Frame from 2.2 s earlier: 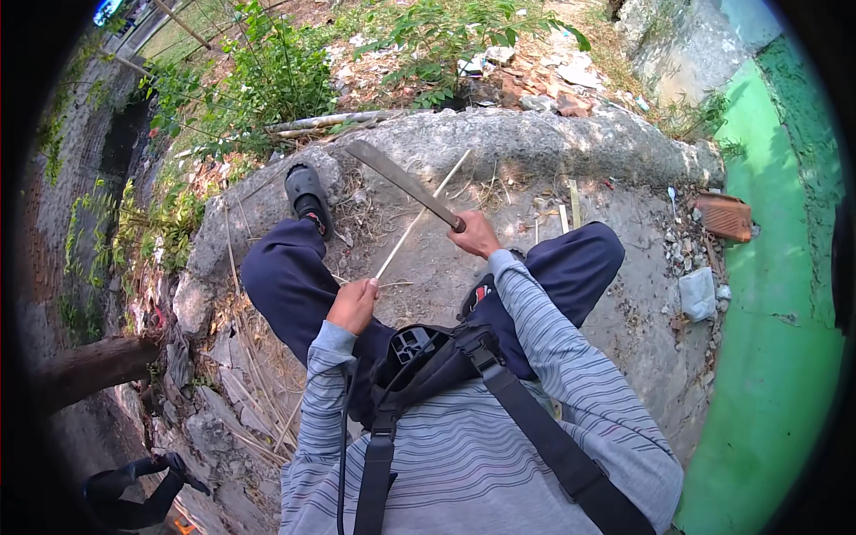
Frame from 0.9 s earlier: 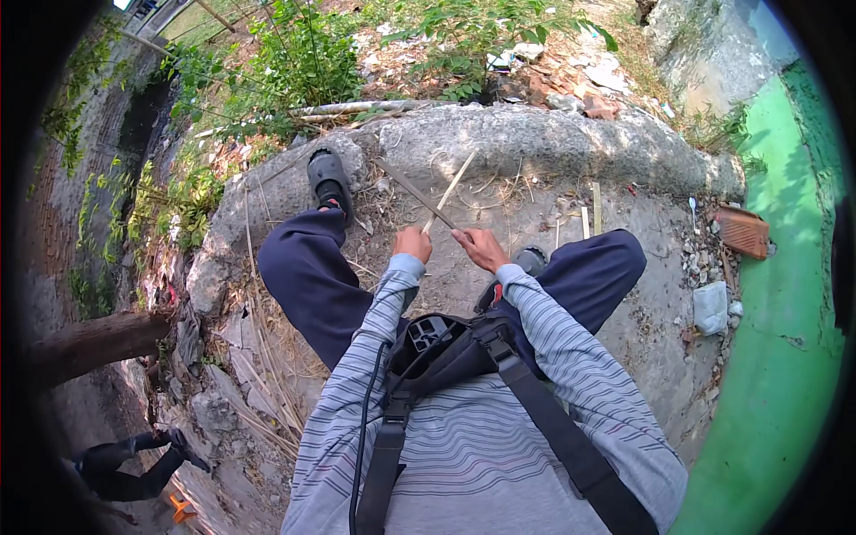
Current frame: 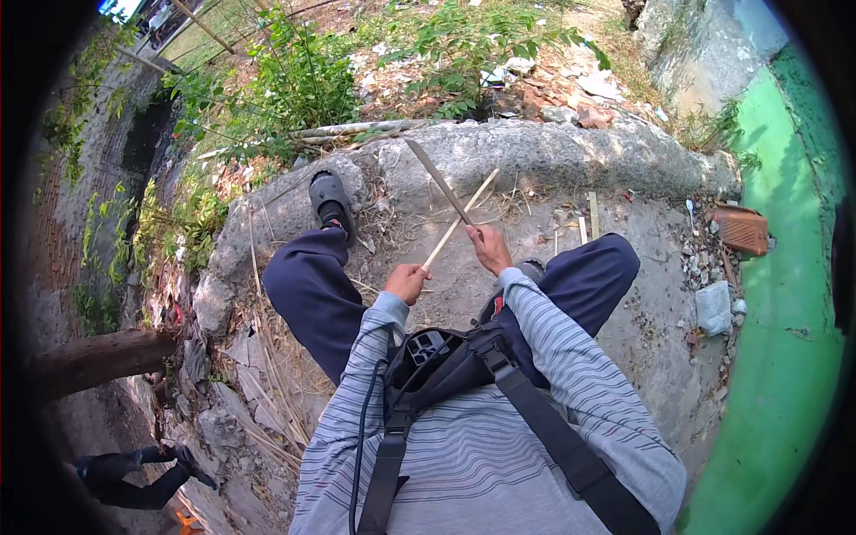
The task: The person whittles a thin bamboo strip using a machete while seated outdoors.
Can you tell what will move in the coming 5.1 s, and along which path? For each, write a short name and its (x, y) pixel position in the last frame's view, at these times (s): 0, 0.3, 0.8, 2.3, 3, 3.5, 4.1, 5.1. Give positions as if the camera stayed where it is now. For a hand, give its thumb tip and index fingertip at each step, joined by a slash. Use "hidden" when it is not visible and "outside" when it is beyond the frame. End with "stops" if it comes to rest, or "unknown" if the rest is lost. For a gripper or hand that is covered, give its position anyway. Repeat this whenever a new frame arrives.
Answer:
machete with wooden handle: (445, 190) (462, 178) (440, 181) (422, 168) (495, 73) (498, 84) (532, 107) (466, 211)
thin pale bamboo strip: (447, 235) (438, 254) (432, 246) (306, 161) (467, 98) (469, 102) (507, 101) (481, 199)
left hand: (426, 264)/(427, 275) (421, 280)/(422, 291) (404, 289)/(409, 301) (355, 185)/(355, 191) (424, 226)/(419, 208) (423, 224)/(429, 218) (411, 231)/(398, 213) (440, 247)/(441, 256)
right hand: (465, 230)/(470, 232) (479, 218)/(487, 230) (466, 221)/(475, 226) (449, 225)/(457, 216) (449, 136)/(466, 138) (452, 135)/(468, 140) (479, 152)/(493, 157) (450, 232)/(461, 233)

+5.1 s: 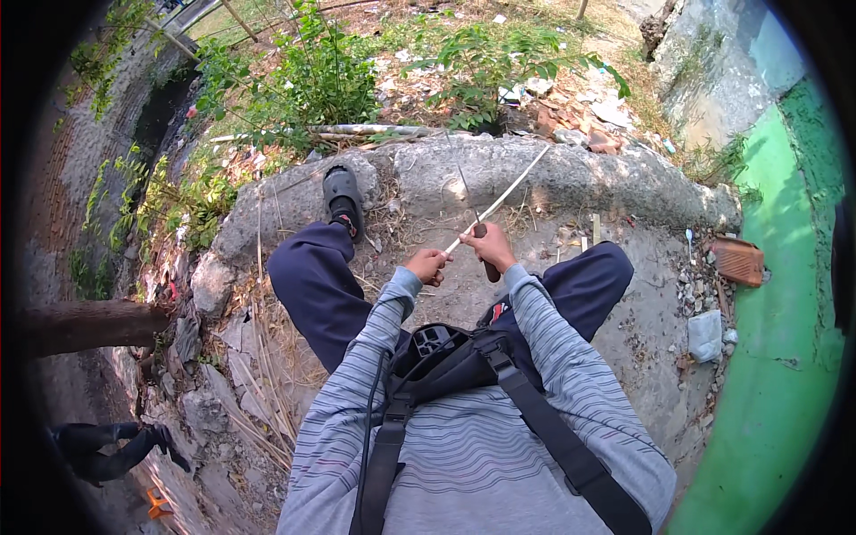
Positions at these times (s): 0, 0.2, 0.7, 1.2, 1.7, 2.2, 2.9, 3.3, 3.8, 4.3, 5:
machete with wooden handle: (476, 218) (457, 208) (434, 218) (406, 237) (414, 236) (439, 215) (414, 233) (419, 229) (431, 213) (451, 197) (409, 230)
thin pale bamboo strip: (491, 209) (489, 212) (466, 212) (466, 212) (468, 208) (466, 210) (466, 213) (465, 210) (460, 216) stops
left hand: (448, 250)/(448, 260) (444, 263)/(448, 270) (431, 269)/(429, 271) (430, 266)/(432, 268) (429, 265)/(423, 267) (425, 269)/(423, 275) (427, 270)/(428, 279) (423, 271)/(425, 279) (418, 275)/(417, 282) (410, 284)/(410, 291) (419, 282)/(406, 295)
right hand: (459, 237)/(470, 239) (458, 250)/(471, 256) (459, 264)/(465, 261) (437, 277)/(444, 273) (446, 275)/(451, 269) (458, 260)/(463, 256) (448, 272)/(455, 268) (451, 267)/(458, 263) (459, 255)/(466, 256) (467, 245)/(473, 245) (444, 267)/(449, 266)

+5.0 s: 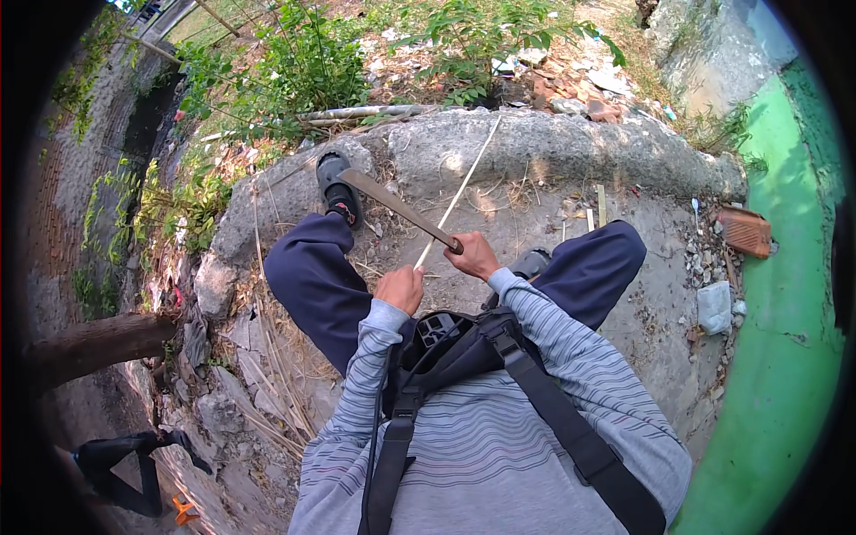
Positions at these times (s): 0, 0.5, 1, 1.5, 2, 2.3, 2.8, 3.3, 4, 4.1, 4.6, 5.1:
machete with wooden handle: (408, 214) (436, 187) (430, 192) (425, 197) (422, 204) (466, 173) (414, 203) (407, 214) (410, 213) (423, 196) (420, 192) (421, 188)
right hand: (447, 250)/(452, 248) (462, 234)/(469, 233) (461, 235)/(470, 235) (460, 239)/(467, 236) (461, 240)/(469, 238) (484, 216)/(493, 218) (448, 245)/(456, 241) (447, 255)/(453, 251) (451, 251)/(459, 249) (458, 240)/(466, 238) stops

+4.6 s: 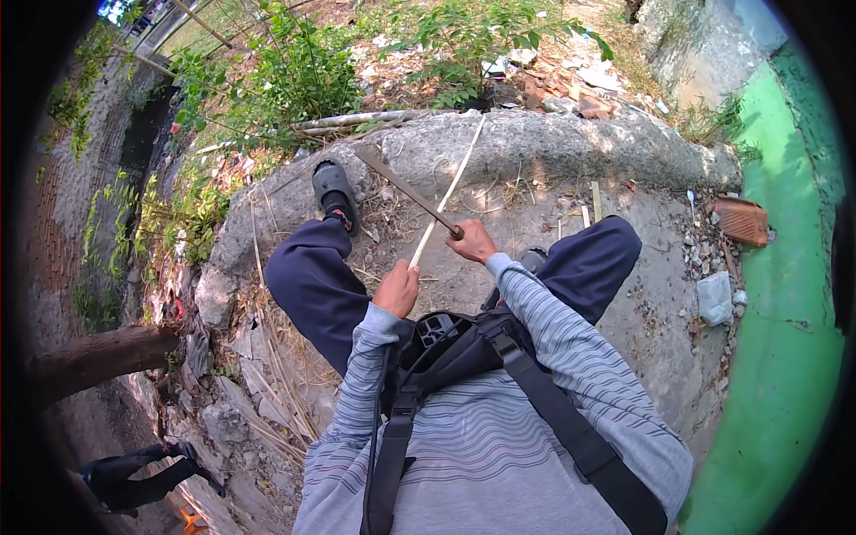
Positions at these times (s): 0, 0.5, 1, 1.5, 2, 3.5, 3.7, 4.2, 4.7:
machete with wooden handle: (415, 195) (416, 191) (416, 202) (397, 216) (382, 238) (396, 220) (405, 205) (382, 231) (406, 199)
left hand: (415, 267)/(408, 275) (415, 266)/(408, 274) (411, 270)/(404, 277) (411, 267)/(400, 267) (407, 273)/(401, 268) (404, 264)/(395, 268) (406, 263)/(396, 267) (412, 259)/(403, 258) (420, 258)/(411, 263)
right hand: (448, 239)/(458, 237) (451, 238)/(458, 235) (454, 240)/(461, 238) (442, 253)/(448, 250) (433, 270)/(437, 267) (439, 259)/(447, 254) (442, 250)/(450, 247) (433, 264)/(438, 261) (444, 248)/(453, 247)

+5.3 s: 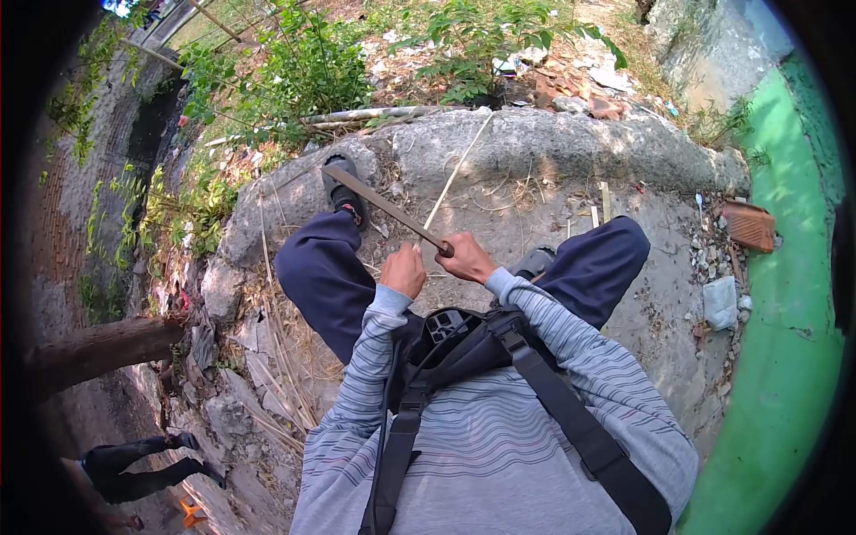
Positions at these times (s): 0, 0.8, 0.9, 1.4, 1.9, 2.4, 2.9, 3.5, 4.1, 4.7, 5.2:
machete with wooden handle: (396, 213) (409, 206) (400, 219) (417, 192) (427, 178) (427, 191) (464, 157) (503, 106) (407, 171) (405, 162) (393, 181)
thin pale bamboo strip: (448, 185) (450, 186) (447, 187) (450, 186) (446, 192) (441, 197) (452, 168) (461, 166) (467, 163) (465, 155) (463, 154)
left hand: (419, 248)/(412, 255) (424, 252)/(416, 259) (424, 251)/(415, 258) (423, 258)/(414, 264) (419, 267)/(410, 271) (411, 276)/(403, 282) (408, 289)/(414, 300) (440, 235)/(426, 214) (456, 229)/(456, 254) (444, 224)/(438, 242) (441, 229)/(435, 245)
right hand: (440, 257)/(446, 256) (449, 251)/(456, 249) (447, 254)/(454, 251) (456, 234)/(463, 233) (461, 227)/(467, 227) (465, 235)/(471, 233) (449, 197)/(444, 202) (460, 178)/(463, 185) (482, 210)/(488, 197) (478, 203)/(488, 194) (464, 216)/(471, 205)

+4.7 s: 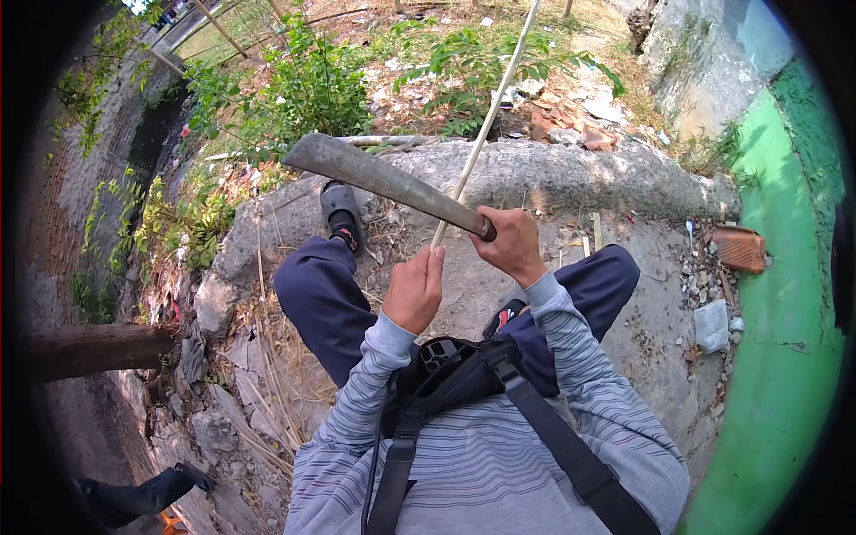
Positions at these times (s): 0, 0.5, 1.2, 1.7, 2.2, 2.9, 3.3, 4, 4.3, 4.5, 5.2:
machete with wooden handle: (404, 190) (392, 208) (423, 203) (410, 225) (434, 201) (430, 212) (432, 207) (439, 178) (427, 185) (421, 198) (442, 173)
thin pale bamboo strip: (461, 185) (460, 184) (460, 210) (462, 217) (457, 233) (464, 230) (462, 220) (465, 203) (461, 204) (461, 202) (462, 212)
left hand: (440, 251)/(433, 268) (437, 255)/(430, 271) (431, 278)/(423, 293) (436, 276)/(427, 285) (432, 285)/(420, 292) (428, 288)/(424, 306) (425, 290)/(420, 312) (418, 295)/(411, 316) (419, 285)/(409, 307) (420, 285)/(408, 308) (410, 306)/(398, 327)
right hand: (473, 232)/(482, 223) (459, 244)/(465, 233) (469, 247)/(473, 245) (464, 263)/(470, 259) (470, 247)/(477, 247) (473, 255)/(480, 255) (476, 250)/(481, 248) (479, 231)/(486, 232) (471, 240)/(478, 241) (468, 250)/(475, 248) (478, 225)/(484, 225)

